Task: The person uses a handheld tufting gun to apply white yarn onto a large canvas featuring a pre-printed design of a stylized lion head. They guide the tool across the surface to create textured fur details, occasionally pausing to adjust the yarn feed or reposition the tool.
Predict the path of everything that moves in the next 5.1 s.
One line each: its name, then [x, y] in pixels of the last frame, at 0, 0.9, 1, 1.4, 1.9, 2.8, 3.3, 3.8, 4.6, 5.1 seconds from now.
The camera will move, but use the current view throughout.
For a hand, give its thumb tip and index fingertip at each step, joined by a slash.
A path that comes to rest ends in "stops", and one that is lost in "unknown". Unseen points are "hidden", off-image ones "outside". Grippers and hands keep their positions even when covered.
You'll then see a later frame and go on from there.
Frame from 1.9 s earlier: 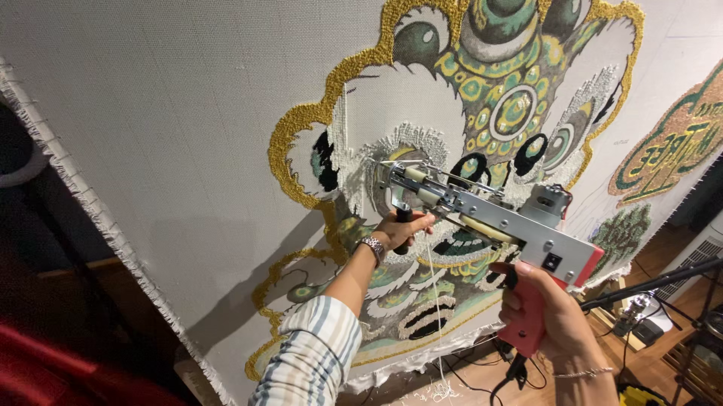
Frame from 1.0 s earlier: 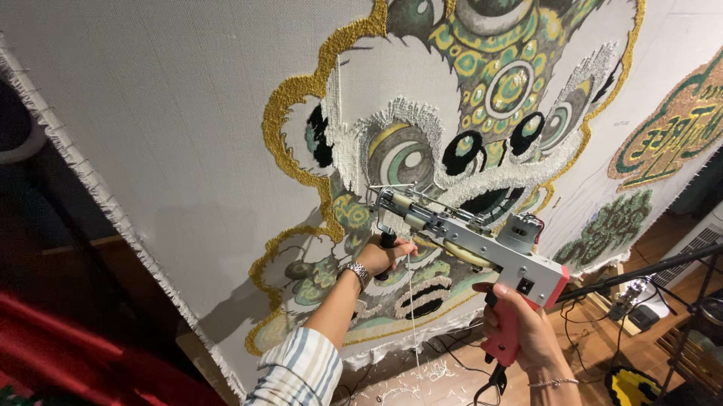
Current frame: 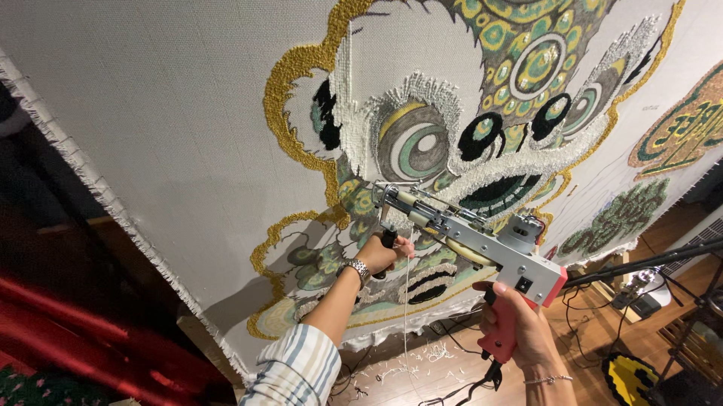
silver tufting gun with red handle: [483, 249] [476, 240] [474, 236] [452, 227] [437, 223] [439, 216] [443, 210] [445, 205] [451, 196] [455, 190]
white yarn strand: [407, 307] [405, 301] [404, 297] [402, 288] [409, 280] [430, 266] [431, 241] [433, 237] stops
left hand: [411, 247]/[409, 250] [408, 241]/[406, 242] [406, 236]/[406, 240] [390, 223]/[384, 227] [365, 209]/[356, 219] [364, 198]/[355, 210] [365, 196]/[358, 205] [367, 188]/[358, 199] [368, 176]/[360, 189] [368, 170]/[360, 182]
right hand: [500, 287]/[477, 289] [488, 273]/[468, 278] [483, 272]/[469, 275] [453, 259]/[457, 271] [434, 258]/[439, 269] [438, 250]/[444, 269] [442, 245]/[444, 254] [445, 241]/[446, 250] [450, 230]/[449, 241] [452, 224]/[453, 236]

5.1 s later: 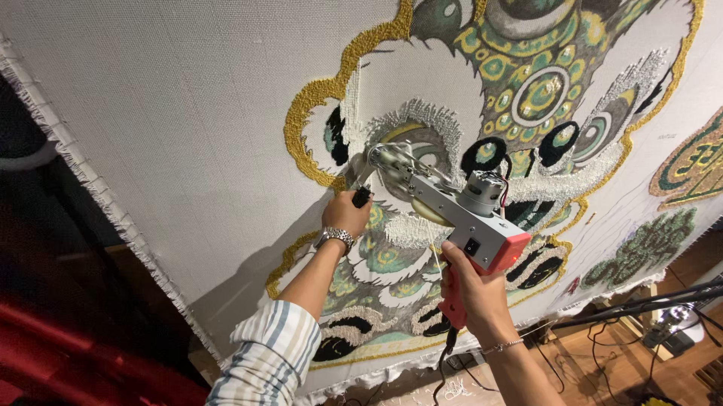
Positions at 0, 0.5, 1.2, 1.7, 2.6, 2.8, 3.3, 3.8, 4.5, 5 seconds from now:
silver tufting gun with red handle: [452, 215] [455, 211] [459, 207] [463, 205] [529, 222] [537, 229] [534, 247] [511, 232] [396, 252] [377, 297]
white yarn strand: [436, 259] [475, 359] [471, 374] [472, 376] [470, 298] [472, 302] [462, 332] [449, 338] [510, 365] [462, 75]
left hand: [372, 197]/[365, 208] [372, 194]/[365, 206] [372, 191]/[365, 203] [376, 188]/[367, 198] [459, 216]/[451, 213] [460, 229]/[455, 231] [446, 261]/[450, 260] [435, 269]/[442, 266] [344, 294]/[356, 291] [332, 327]/[341, 347]
right hand: [447, 247]/[449, 258] [452, 243]/[453, 251] [454, 238]/[453, 249] [456, 238]/[451, 251] [552, 264]/[524, 264] [565, 272]/[530, 274] [582, 284]/[554, 291] [448, 364]/[445, 358] [655, 324]/[654, 320] outside

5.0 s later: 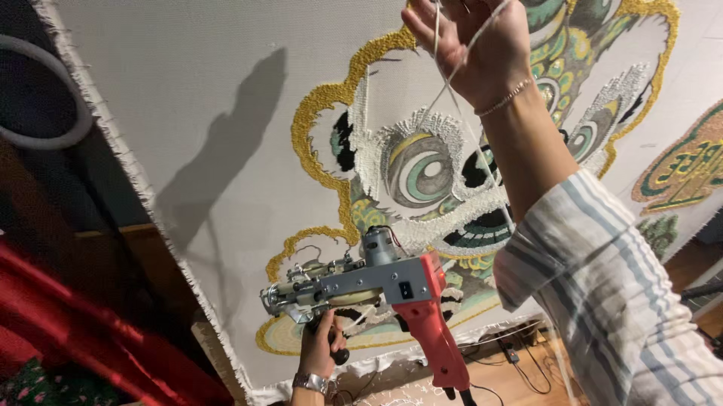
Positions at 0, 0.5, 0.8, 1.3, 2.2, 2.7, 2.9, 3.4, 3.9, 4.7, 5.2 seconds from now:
silver tufting gun with red handle: [373, 284] [357, 296] [385, 278] [471, 272] [521, 299] [504, 291] [493, 283] [485, 275] [479, 273] [467, 263] [437, 258]
white yarn strand: [458, 79] [456, 216] [489, 338] [384, 332] [411, 357] [403, 340] [396, 332] [391, 329] [392, 327] [388, 325] [387, 307]
left hand: [329, 309]/[337, 329] [306, 324]/[316, 319] [329, 305]/[335, 299] [394, 279]/[396, 276] [434, 294]/[433, 298] [425, 283]/[427, 286] [415, 269]/[414, 274] [412, 268]/[409, 273] [410, 264]/[404, 269] [396, 258]/[396, 261] [366, 241]/[356, 243]
right hand: outside [457, 193]/[454, 210] [489, 266]/[482, 247] [518, 293]/[487, 311] [550, 329]/[531, 339] [527, 322]/[517, 330] [513, 314]/[503, 320] [505, 306]/[494, 313] [498, 301]/[491, 309] [481, 286]/[471, 299] [433, 283]/[436, 289]

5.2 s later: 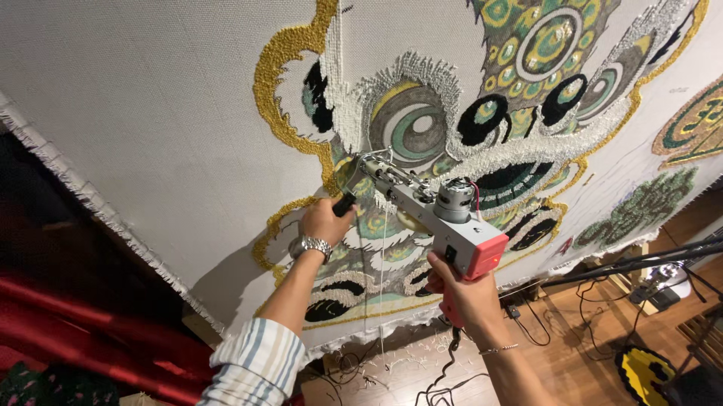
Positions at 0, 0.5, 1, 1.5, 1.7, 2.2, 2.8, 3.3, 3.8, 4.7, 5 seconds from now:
silver tufting gun with red handle: [435, 226] [428, 222] [427, 214] [427, 207] [429, 207] [436, 201] [440, 189] [445, 183] [447, 175] [485, 176] [526, 189]
white yarn strand: [382, 282] [389, 282] [391, 269] [381, 273] [383, 270] [388, 267] [390, 263] [405, 259] [397, 254] [413, 260] [415, 265]
left hand: [355, 209]/[345, 212] [344, 207]/[336, 208] [342, 199]/[334, 200] [341, 193]/[333, 191] [339, 191]/[332, 190] [342, 183]/[332, 182] [340, 175]/[330, 173] [344, 167]/[333, 166] [345, 162]/[337, 163] [413, 172]/[407, 161] [431, 182]/[434, 185]
right hand: [432, 256]/[435, 261] [425, 255]/[428, 263] [426, 249]/[429, 262] [426, 244]/[430, 258] [426, 241]/[431, 258] [432, 237]/[430, 241] [436, 226]/[436, 236] [442, 218]/[440, 228] [444, 214]/[440, 224] [496, 221]/[476, 225] [549, 236]/[524, 233]

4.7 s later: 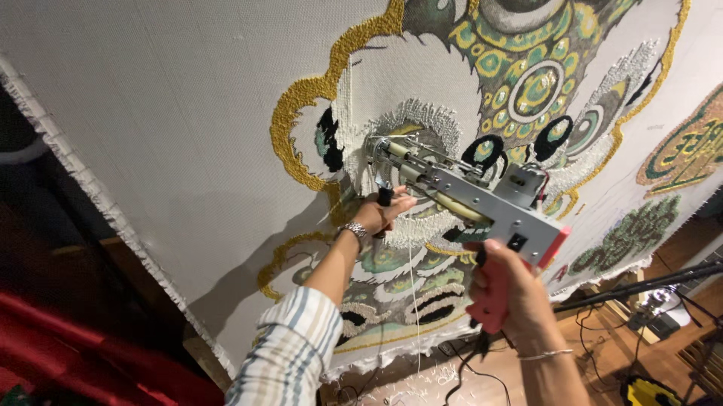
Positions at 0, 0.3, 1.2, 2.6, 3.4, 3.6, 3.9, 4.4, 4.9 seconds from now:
silver tufting gun with red handle: [480, 206] [518, 219] [481, 267] [465, 257] [437, 250] [439, 248] [438, 244] [438, 237] [440, 233]
white yarn strand: [415, 288] [417, 293] [394, 321] [387, 324] [387, 309] [395, 309] [407, 299] [418, 289] [410, 269]
left hand: [413, 203]/[408, 193] [430, 212]/[433, 216] [408, 262]/[408, 267] [404, 259]/[397, 264] [365, 232]/[358, 237] [365, 231]/[358, 234] [364, 227]/[357, 228] [363, 220]/[357, 223] [365, 214]/[358, 217]
right hand: [490, 246]/[473, 252] [541, 261]/[518, 260] [501, 305]/[476, 308] [481, 293]/[465, 298] [437, 280]/[439, 289] [439, 278]/[439, 290] [438, 273]/[440, 285] [438, 267]/[439, 279] [440, 264]/[440, 278]

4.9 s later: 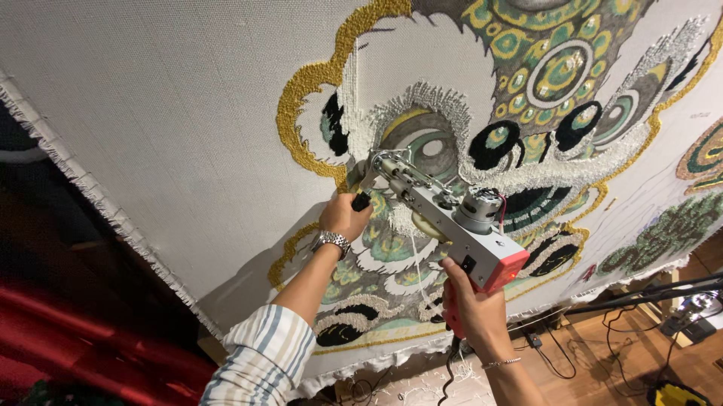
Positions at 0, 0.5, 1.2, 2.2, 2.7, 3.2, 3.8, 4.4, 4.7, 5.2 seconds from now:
silver tufting gun with red handle: [450, 228] [450, 217] [456, 212] [462, 201] [516, 212] [552, 223] [518, 222] [399, 229] [400, 252] [366, 284]
white yarn strand: [417, 265] [434, 245] [435, 240] [422, 269] [429, 273] [441, 293] [417, 338] [449, 349] [528, 317] [521, 59]
left hand: [372, 206]/[364, 209] [370, 194]/[362, 197] [372, 189]/[365, 190] [371, 181]/[366, 188] [433, 195]/[436, 196] [450, 215]/[452, 218] [436, 247]/[444, 245] [343, 252]/[343, 274] [346, 271]/[356, 268] [314, 299]/[322, 313]
right hand: [448, 262]/[448, 276] [448, 251]/[449, 263] [454, 246]/[448, 255] [458, 238]/[454, 249] [524, 253]/[500, 247] [586, 270]/[543, 267] [418, 330]/[415, 303] [634, 348]/[649, 360] [679, 206]/[662, 204] outside

